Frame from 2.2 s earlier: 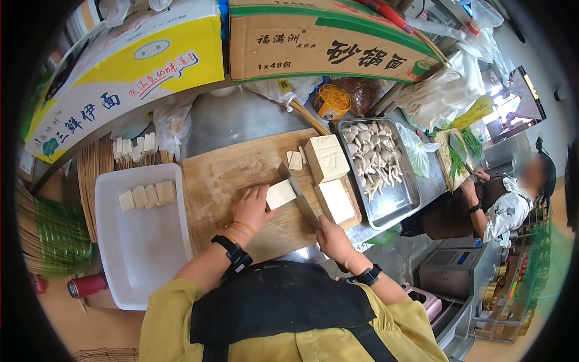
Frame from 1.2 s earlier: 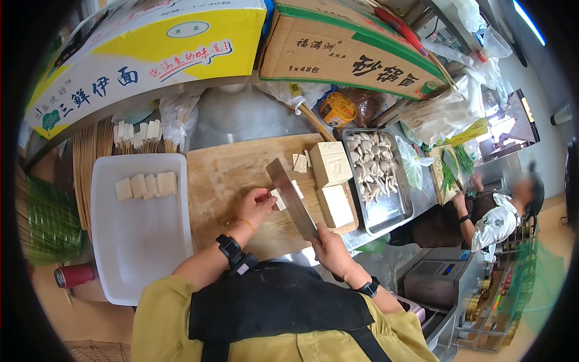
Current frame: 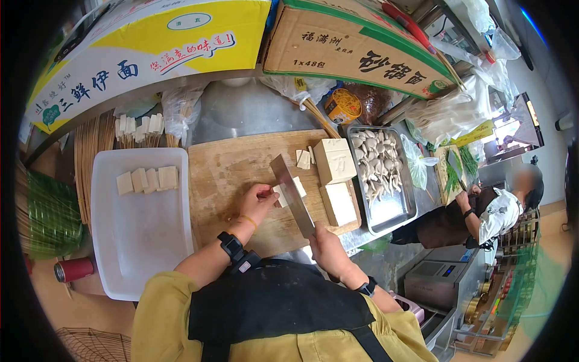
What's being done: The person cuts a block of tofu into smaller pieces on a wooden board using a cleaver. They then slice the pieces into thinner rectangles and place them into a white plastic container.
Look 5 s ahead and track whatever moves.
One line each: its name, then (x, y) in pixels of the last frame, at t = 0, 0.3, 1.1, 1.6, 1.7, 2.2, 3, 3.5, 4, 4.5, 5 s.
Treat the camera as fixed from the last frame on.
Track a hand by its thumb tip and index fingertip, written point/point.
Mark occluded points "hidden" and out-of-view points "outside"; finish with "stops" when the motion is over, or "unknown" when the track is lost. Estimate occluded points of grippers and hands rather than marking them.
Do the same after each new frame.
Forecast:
steel cleaver: (293, 195) (285, 196) (296, 187) (316, 188) (312, 191) (303, 193) (301, 192) (288, 191) (311, 184) (310, 188) (307, 188)
thin tofu slices: hidden (279, 196) (122, 174) (124, 181) stops
thin tofu slices: hidden hidden hidden hidden hidden hidden (286, 194) (283, 186) (119, 170) (116, 179) (116, 179)
left hand: (277, 195)/(270, 188) (277, 199)/(265, 191) (129, 180)/(113, 174) (193, 174)/(190, 162) (254, 187)/(252, 176) (283, 190)/(279, 183) (283, 190)/(279, 184) (284, 189)/(270, 185) (125, 176)/(109, 164) (284, 189)/(279, 179) (291, 190)/(287, 181)
right hand: (311, 239)/(315, 231) (302, 235)/(305, 223) (319, 236)/(317, 222) (328, 236)/(333, 220) (326, 236)/(330, 225) (321, 234)/(324, 228) (317, 234)/(319, 223) (306, 232)/(308, 217) (330, 231)/(331, 217) (328, 230)/(329, 220) (326, 229)/(330, 222)

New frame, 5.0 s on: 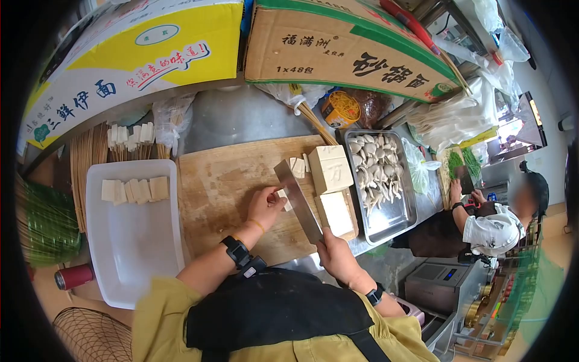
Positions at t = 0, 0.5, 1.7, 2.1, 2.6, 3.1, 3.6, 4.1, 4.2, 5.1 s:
steel cleaver: (299, 201) (299, 199) (291, 200) (274, 204) (321, 195) (314, 199) (307, 198) (304, 197) (304, 197) (304, 206)
thin tofu slices: hidden (284, 199) (281, 198) (208, 199) (155, 183) (159, 189) stops
left hand: (284, 200)/(280, 191) (284, 201)/(278, 191) (285, 201)/(270, 194) (206, 202)/(191, 186) (168, 177)/(161, 163) (290, 193)/(286, 187) (290, 193)/(285, 186) (290, 193)/(284, 187) (289, 193)/(284, 188) (289, 198)/(277, 188)
right hand: (318, 244)/(322, 237) (317, 243)/(321, 236) (307, 238)/(310, 229) (302, 252)/(307, 247) (330, 241)/(335, 229) (330, 242)/(332, 232) (328, 239)/(330, 230) (327, 238)/(327, 229) (325, 238)/(328, 230) (319, 240)/(322, 235)

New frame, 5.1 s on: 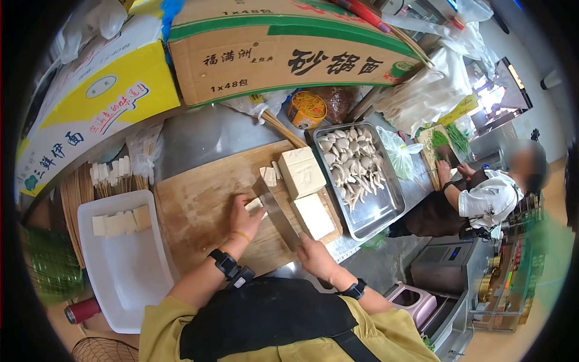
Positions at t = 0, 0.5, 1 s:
steel cleaver: (277, 214) (288, 216) (287, 217)
small white tofu block: (256, 207) (263, 206) (145, 220)
left hand: (263, 208)/(251, 200) (266, 214)/(261, 203) (152, 222)/(146, 210)

